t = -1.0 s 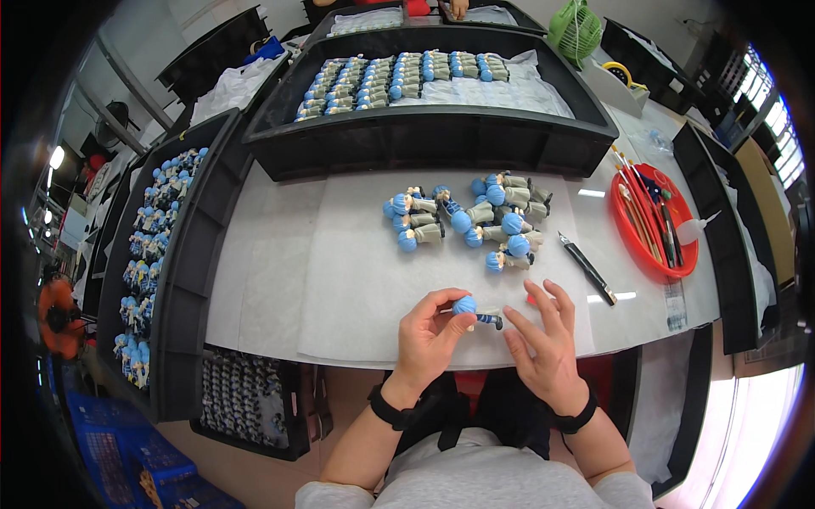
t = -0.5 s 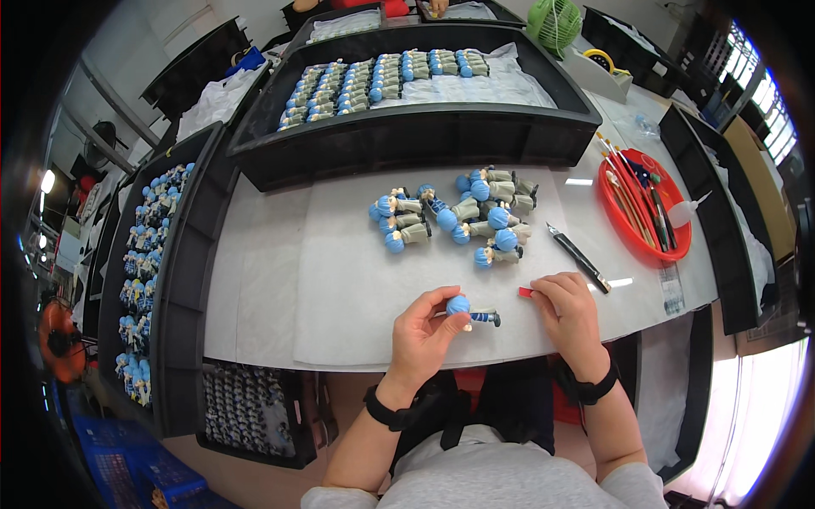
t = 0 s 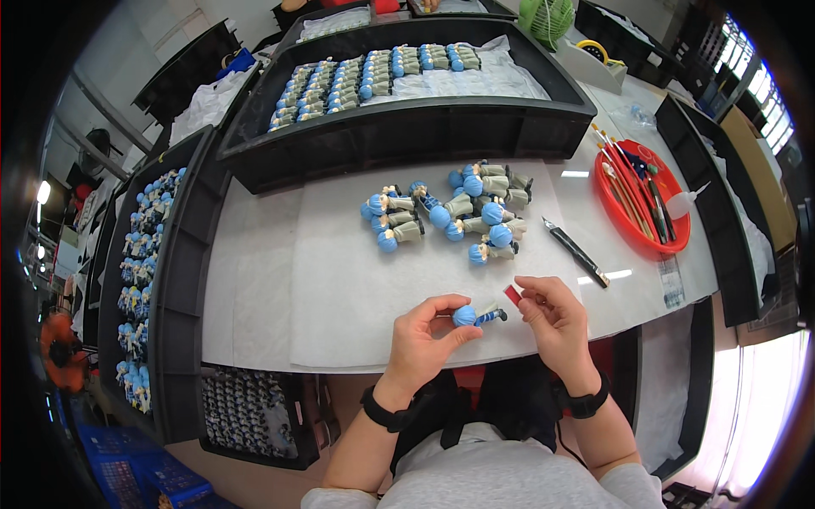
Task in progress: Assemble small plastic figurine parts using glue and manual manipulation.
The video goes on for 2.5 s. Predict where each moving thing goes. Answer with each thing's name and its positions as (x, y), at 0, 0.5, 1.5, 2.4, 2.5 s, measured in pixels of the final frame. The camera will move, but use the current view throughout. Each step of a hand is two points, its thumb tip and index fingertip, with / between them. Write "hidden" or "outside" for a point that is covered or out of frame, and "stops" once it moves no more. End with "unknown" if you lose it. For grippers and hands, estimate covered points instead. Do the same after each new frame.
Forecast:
small red sanding piece: (513, 295) (492, 305) (492, 302) (484, 308) (485, 308)
right hand: (524, 304)/(519, 284) (502, 324)/(498, 307) (516, 327)/(498, 302) (508, 330)/(493, 311) (507, 333)/(491, 314)

